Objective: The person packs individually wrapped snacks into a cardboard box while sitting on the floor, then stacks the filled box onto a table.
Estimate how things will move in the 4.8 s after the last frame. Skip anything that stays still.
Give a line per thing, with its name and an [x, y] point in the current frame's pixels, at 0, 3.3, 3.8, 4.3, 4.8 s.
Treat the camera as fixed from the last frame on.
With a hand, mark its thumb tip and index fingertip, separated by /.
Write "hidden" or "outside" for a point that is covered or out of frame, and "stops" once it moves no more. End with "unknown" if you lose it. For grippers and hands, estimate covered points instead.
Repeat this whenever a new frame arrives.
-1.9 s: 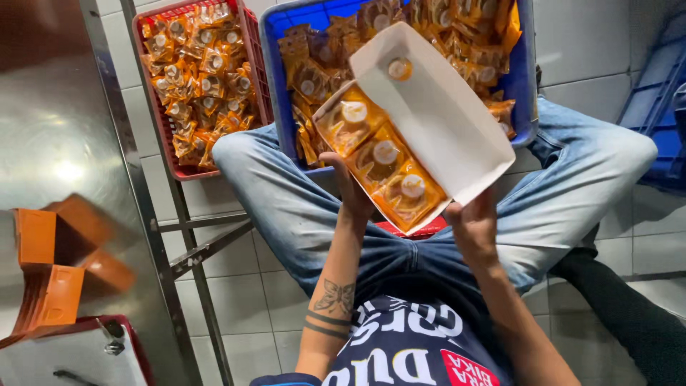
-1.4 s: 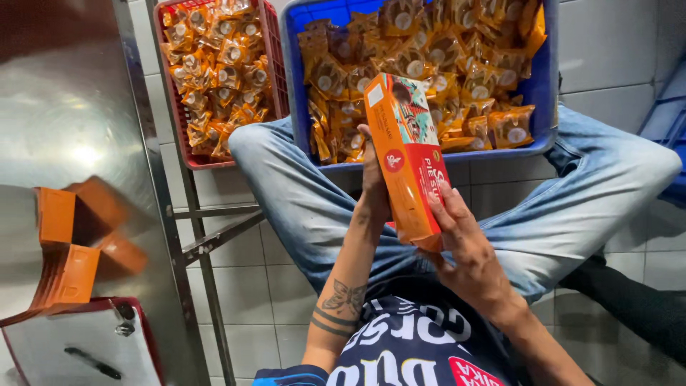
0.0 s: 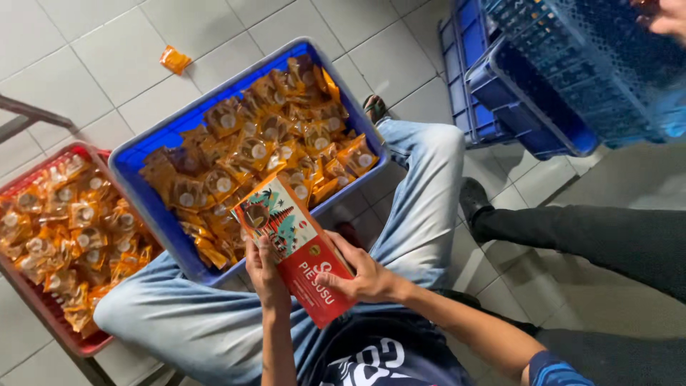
orange and red Pie Susu cardboard box: hidden outside [183, 177] [203, 208] [239, 202]
left hand: [262, 239]/[268, 225] outside [157, 240]/[148, 232] [156, 260]/[149, 248] [211, 230]/[180, 233]
right hand: [318, 278]/[313, 237] [313, 231]/[310, 222] [289, 159]/[290, 150] [268, 158]/[255, 126] [287, 141]/[282, 101]

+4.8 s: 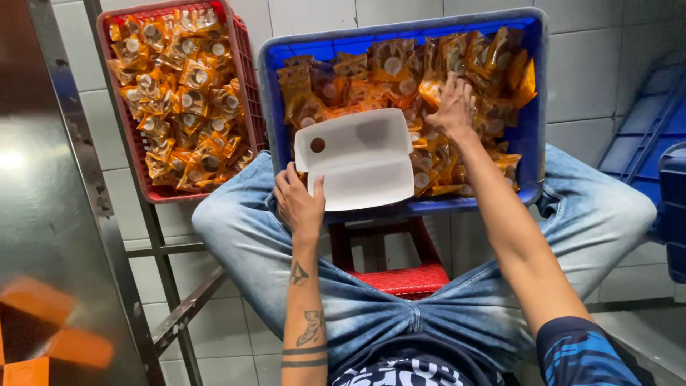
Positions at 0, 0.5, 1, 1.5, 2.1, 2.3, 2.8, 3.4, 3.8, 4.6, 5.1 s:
bunch of orange wrapped snacks: [437, 91] [466, 95] [389, 194] [369, 187] [381, 217] [366, 204] [342, 179] [323, 193] stops
bunch of orange wrapped snacks: hidden hidden hidden hidden hidden hidden hidden hidden hidden [389, 174] [367, 175]
strip of orange wrapped snacks: hidden hidden hidden hidden hidden hidden hidden hidden hidden [449, 145] [474, 123]
left hand: [321, 176]/[291, 164] [374, 172]/[363, 148] [399, 206]/[384, 160] [375, 177]/[376, 152] [351, 185]/[405, 187] [362, 188]/[383, 164] [320, 178]/[305, 186] [408, 168]/[410, 156] [414, 122]/[410, 116] [380, 166]/[374, 166] [355, 191]/[358, 153]
right hand: [428, 117]/[453, 71] [446, 109]/[469, 85] [383, 230]/[382, 162] [404, 125]/[425, 121] [376, 192]/[373, 189] [383, 172]/[392, 130] [331, 179]/[354, 179] [445, 140]/[451, 138] [429, 139]/[450, 126] [471, 141]/[472, 138] [467, 119]/[481, 109]

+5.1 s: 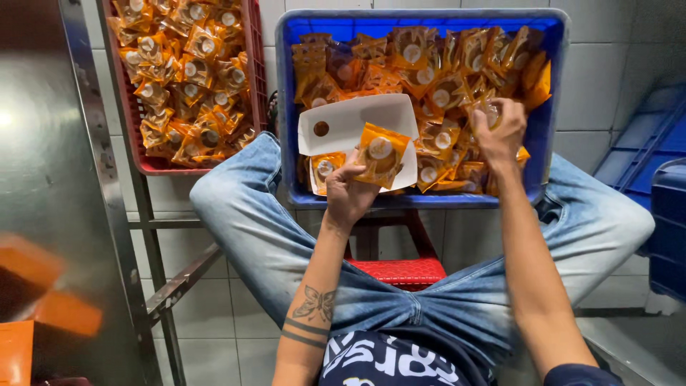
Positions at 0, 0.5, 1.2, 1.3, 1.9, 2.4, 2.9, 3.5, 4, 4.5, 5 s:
bunch of orange wrapped snacks: [381, 154] [381, 169] [386, 169] [387, 170] [386, 168] [406, 187] [373, 161] [350, 164] stops
strip of orange wrapped snacks: [485, 116] [455, 115] [678, 137] outside hidden hidden hidden hidden hidden hidden hidden
bunch of orange wrapped snacks: hidden hidden hidden hidden hidden hidden hidden [440, 159] [449, 137] [456, 122] [473, 213]
left hand: [366, 171]/[370, 133] [370, 154]/[376, 138] [393, 166]/[394, 144] [392, 166]/[395, 145] [370, 148]/[385, 136] [383, 157]/[421, 165] [335, 157]/[317, 144] [387, 161]/[370, 136] [391, 164]/[386, 138] [388, 157]/[382, 132] [440, 199]/[464, 204]
right hand: [478, 112]/[493, 103] [441, 121]/[456, 119] outside outside [454, 138]/[471, 127] [410, 165]/[408, 160] [365, 159]/[380, 165] [421, 172]/[454, 140] [433, 139]/[446, 146] [442, 115]/[449, 124] [492, 229]/[482, 206]

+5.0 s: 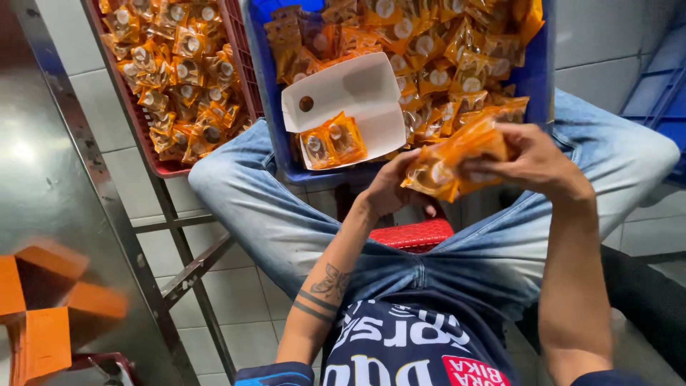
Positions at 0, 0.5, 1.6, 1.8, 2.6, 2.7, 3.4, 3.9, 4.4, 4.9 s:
orange and red Pie Susu cardboard box: [344, 112] [344, 112] [344, 112] [344, 112] [347, 114] [347, 115] [387, 113] [389, 139] [393, 169] [352, 189]
bunch of orange wrapped snacks: [318, 148] [318, 148] [318, 148] [318, 148] [316, 149] [315, 148] [335, 142] [311, 152] [348, 132] hidden
bunch of orange wrapped snacks: [345, 138] [345, 138] [350, 137] [351, 137] [350, 140] [350, 140] [380, 145] [362, 179] [373, 184] hidden
bunch of orange wrapped snacks: [456, 161] [420, 184] [372, 127] [384, 126] [384, 129] [384, 129] [428, 142] [412, 202] [403, 225] hidden
left hand: [420, 152]/[449, 155] [405, 160]/[422, 141] [368, 159]/[348, 133] [375, 157]/[357, 129] [349, 141]/[340, 129] [337, 141]/[319, 131] [355, 139]/[315, 120] [261, 177]/[311, 121] [312, 137]/[367, 116] [288, 146]/[340, 126]
right hand: [474, 174]/[463, 151] [420, 189]/[440, 114] [366, 134]/[384, 130] [387, 125]/[400, 115] [385, 111]/[396, 105] [392, 109]/[398, 107] [454, 116]/[448, 119] [428, 193]/[450, 164] [425, 230]/[488, 173] [376, 282]/[389, 230]

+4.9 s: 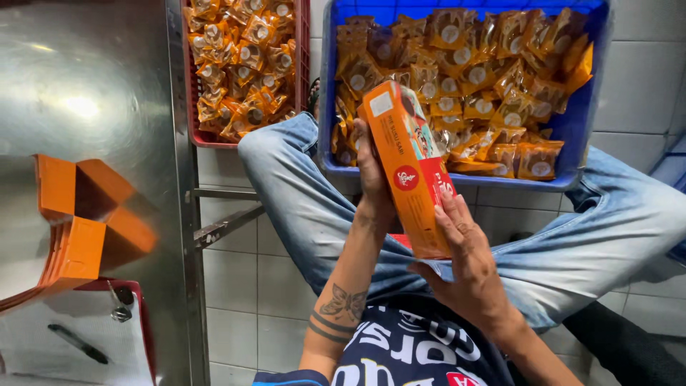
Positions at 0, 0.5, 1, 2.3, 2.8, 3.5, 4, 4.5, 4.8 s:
orange and red Pie Susu cardboard box: [413, 169] [386, 196] [342, 200] [318, 121] [348, 114] hidden hidden hidden hidden
left hand: [358, 123]/[406, 118] [292, 196]/[333, 162] [275, 186]/[283, 165] [300, 128]/[286, 107] [330, 135]/[309, 111] [309, 107]/[319, 93] [236, 186]/[238, 173] outside outside
right hand: [409, 266]/[439, 213] [419, 273]/[420, 250] [379, 271]/[373, 264] [406, 231]/[412, 211] [387, 137]/[394, 119] unknown

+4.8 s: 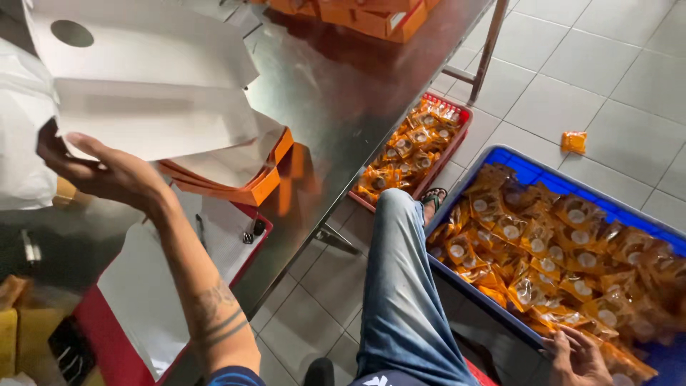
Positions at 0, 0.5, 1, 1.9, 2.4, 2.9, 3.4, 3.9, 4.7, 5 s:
orange and red Pie Susu cardboard box: [145, 84] [534, 234] [522, 214] [522, 214] [522, 214] [519, 225] [515, 240] [516, 228] [523, 226] [523, 225]
orange wrapped snack: hidden hidden [614, 313] [533, 237] [549, 278] hidden hidden hidden hidden hidden
bunch of orange wrapped snacks: hidden hidden hidden [644, 249] [649, 251] [519, 228] [475, 241] [492, 228] [499, 223] [499, 221]
bunch of orange wrapped snacks: hidden hidden hidden hidden hidden [649, 241] [649, 241] [649, 241] [631, 222] [626, 221]
left hand: [78, 137]/[58, 127] [467, 203]/[467, 196] [528, 253]/[533, 234] [545, 232]/[550, 227] [560, 280]/[551, 270] [470, 235]/[462, 217] [460, 237]/[459, 239] [499, 222]/[498, 217] [512, 221]/[513, 216] [512, 219]/[513, 214]
right hand: [561, 329]/[561, 329] [557, 311]/[567, 301] [610, 314]/[635, 294] [629, 257]/[597, 229] [644, 254]/[656, 253] [507, 229]/[526, 233] [479, 249]/[490, 247] [602, 266]/[610, 265] [620, 210]/[638, 211] [622, 208]/[623, 227]

